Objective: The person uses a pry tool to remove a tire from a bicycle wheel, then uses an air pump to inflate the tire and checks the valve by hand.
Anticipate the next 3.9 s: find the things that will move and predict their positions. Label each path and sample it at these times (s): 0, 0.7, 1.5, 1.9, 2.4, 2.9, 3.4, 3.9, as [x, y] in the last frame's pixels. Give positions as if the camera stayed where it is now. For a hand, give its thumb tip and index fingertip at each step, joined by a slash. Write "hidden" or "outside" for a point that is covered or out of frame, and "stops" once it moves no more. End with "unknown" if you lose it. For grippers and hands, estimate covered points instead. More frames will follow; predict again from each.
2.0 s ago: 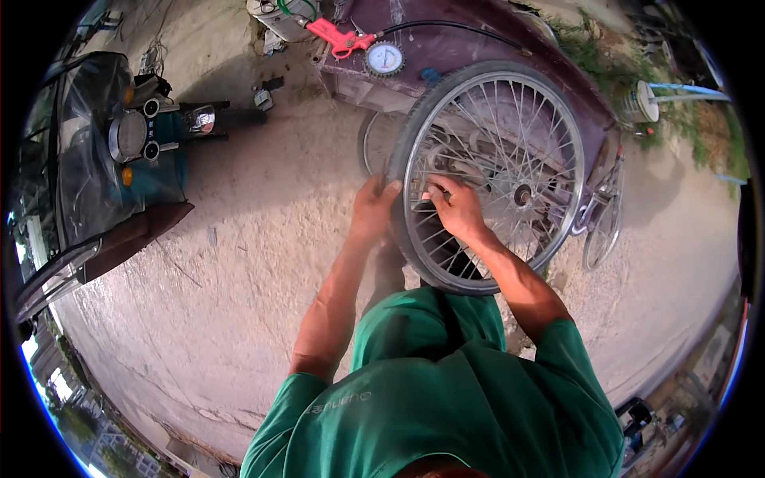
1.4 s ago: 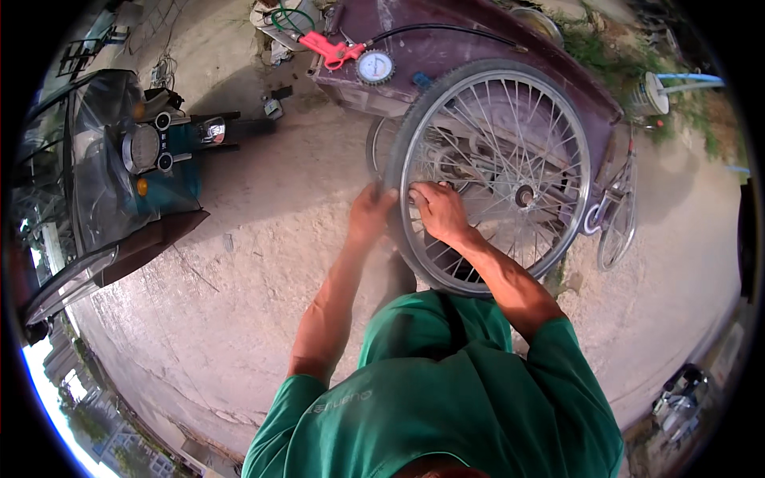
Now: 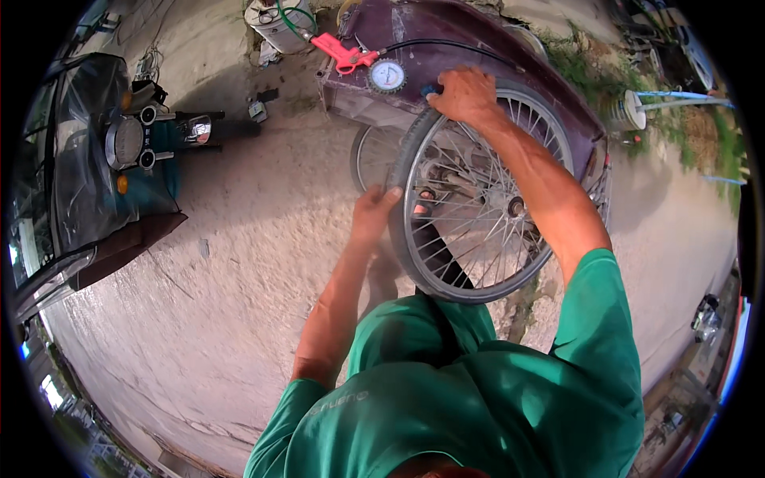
blue-handled screwdriver: [429, 91] [465, 41] [331, 281] [467, 268] [581, 251] [587, 182] [581, 181] [577, 185]
metal tire pry bar: [387, 178] [382, 187] [340, 248] [488, 227] [600, 211] [583, 181] stops
left hand: [396, 192]/[394, 198] [392, 198]/[389, 204] [350, 295]/[342, 273] [422, 322]/[426, 296] [437, 293]/[432, 272] [433, 310]/[421, 301] [430, 309]/[421, 301] [428, 306]/[419, 299]
right hand: [437, 95]/[442, 83] [460, 35]/[473, 34] [358, 324]/[363, 284] [424, 290]/[409, 283] [584, 221]/[576, 219] [573, 179]/[581, 174] [567, 189]/[575, 179] [566, 196]/[570, 185]

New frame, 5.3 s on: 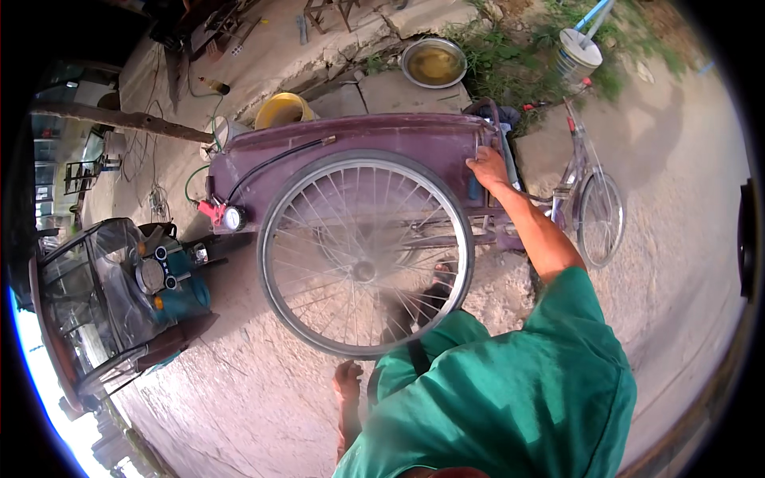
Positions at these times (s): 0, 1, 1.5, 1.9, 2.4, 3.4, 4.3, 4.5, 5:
red tire inflator gun with gauge and hose: [220, 214] [220, 214] [220, 214] [218, 217] [196, 280] [327, 363] [322, 363] [325, 360] [297, 354]
metal tire pry bar: [490, 153] [492, 170] [492, 170] [492, 170] [492, 170] [492, 170] [492, 170] [492, 170] hidden
left hand: [353, 366]/[353, 361] [332, 330]/[331, 324] [256, 201]/[247, 188] [247, 192]/[241, 183] [193, 249]/[191, 242] [343, 332]/[344, 327] [319, 311]/[321, 296] [287, 283]/[293, 267] [285, 256]/[286, 255]
right hand: [469, 160]/[479, 149] [507, 269]/[505, 269] [512, 319]/[509, 318] [503, 356]/[501, 353] [442, 300]/[441, 290] [347, 236]/[349, 227] [304, 252]/[301, 257] [310, 276]/[310, 282] [293, 279]/[293, 257]

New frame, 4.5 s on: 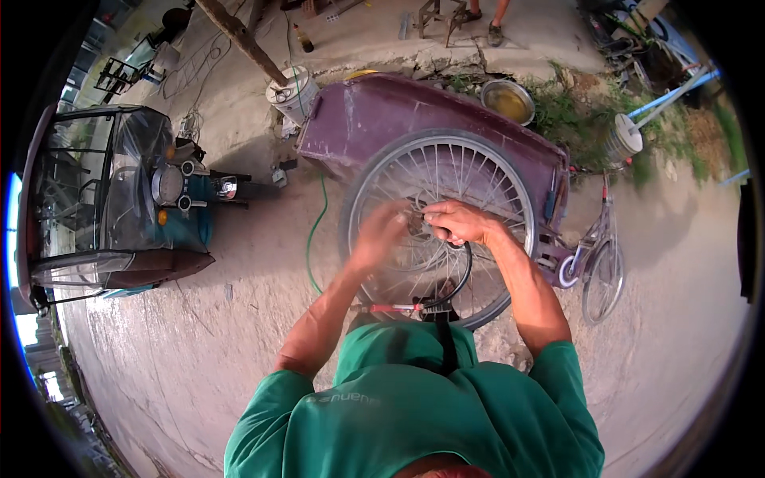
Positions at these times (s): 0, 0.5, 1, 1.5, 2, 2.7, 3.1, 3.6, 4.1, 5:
red tire inflator gun with gauge and hose: [421, 307] [386, 298] [396, 306] [411, 308] [413, 308] [415, 300] [419, 303] [417, 305] [418, 307] [412, 302]
left hand: [403, 216]/[407, 206] [385, 198]/[383, 199] [358, 205]/[353, 202] [361, 185]/[359, 192] [364, 178]/[358, 188] [361, 184]/[356, 196] [359, 184]/[351, 199] [363, 174]/[363, 187] [364, 177]/[356, 188] [347, 251]/[343, 250]
right hand: [429, 218]/[421, 226] [398, 219]/[404, 198] [404, 191]/[412, 181] [392, 199]/[400, 191] [390, 200]/[396, 192] [385, 201]/[390, 194] [381, 203]/[388, 194] [382, 202]/[389, 193] [379, 202]/[386, 193] [384, 193]/[392, 187]

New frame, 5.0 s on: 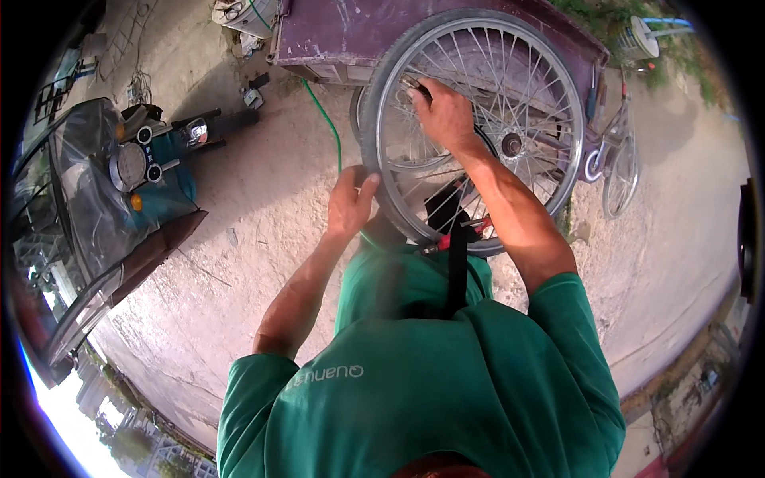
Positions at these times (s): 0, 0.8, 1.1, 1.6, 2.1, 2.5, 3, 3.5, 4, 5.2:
left hand: [376, 176]/[367, 173] [455, 247]/[459, 231] [450, 244]/[456, 220] [439, 235]/[449, 214] [442, 234]/[449, 212] [444, 236]/[452, 214] [449, 238]/[457, 216] [451, 239]/[460, 216] [445, 239]/[458, 216] [446, 242]/[456, 221]
right hand: [412, 93]/[420, 84] [415, 86]/[426, 77] [415, 85]/[425, 76] [421, 75]/[431, 70] [420, 74]/[432, 70] [418, 78]/[430, 74] [417, 83]/[427, 80] stops

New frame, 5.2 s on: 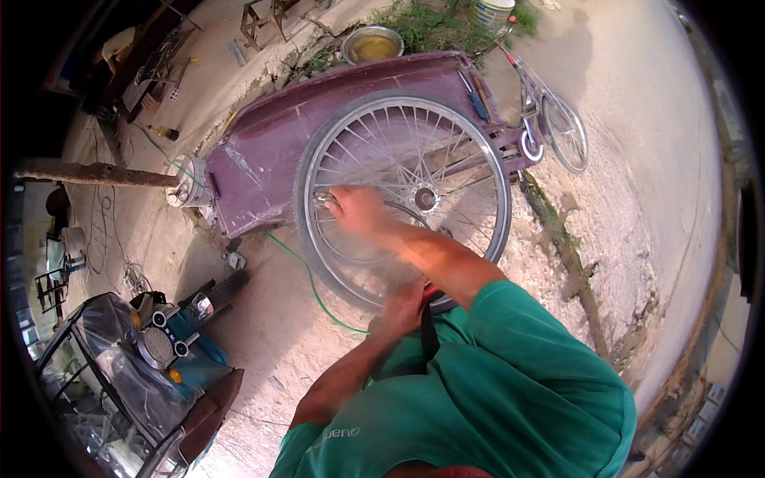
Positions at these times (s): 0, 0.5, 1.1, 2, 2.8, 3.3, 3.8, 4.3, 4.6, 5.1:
red tire inflator gun with gauge and hose: [430, 290] [432, 291] [435, 289] [440, 284] [434, 286] [433, 293] [441, 279] [439, 279] [433, 274] [431, 273]
left hand: [428, 304]/[425, 283] [313, 272]/[320, 271] [317, 262]/[337, 256] [321, 252]/[343, 247] [363, 291]/[369, 296] [310, 239]/[297, 226] [338, 199]/[309, 167] [338, 199]/[308, 163] [336, 199]/[309, 167] [331, 202]/[329, 183]
right hand: [332, 205]/[339, 197] [333, 204]/[339, 194] [334, 207]/[339, 197] [350, 199]/[353, 188] [343, 201]/[350, 188] [423, 272]/[426, 265] [436, 297]/[449, 300] [432, 296]/[442, 295] [428, 294]/[434, 289] [430, 287]/[433, 282]

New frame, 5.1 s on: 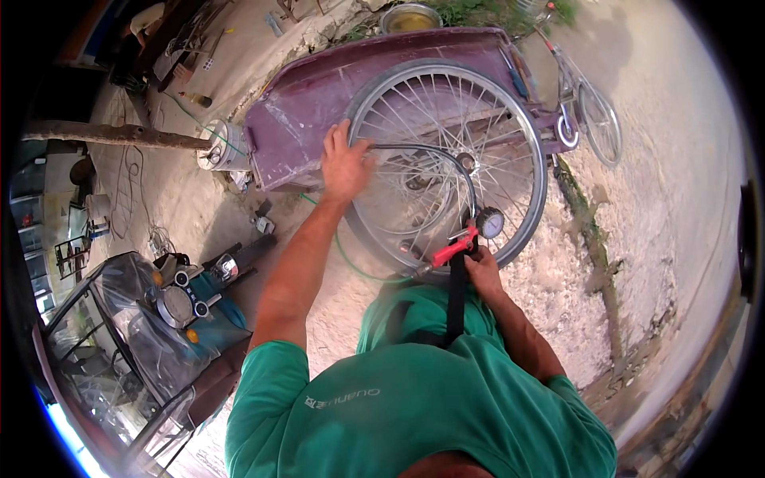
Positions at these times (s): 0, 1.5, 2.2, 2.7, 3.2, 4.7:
left hand: [371, 160]/[369, 142] [347, 166]/[336, 161] [346, 168]/[335, 161] [348, 163]/[335, 154] [465, 269]/[464, 240] [469, 264]/[467, 240]
right hand: [463, 254]/[466, 251] [381, 173]/[385, 163] [382, 174]/[386, 163] [384, 172]/[380, 152] stops

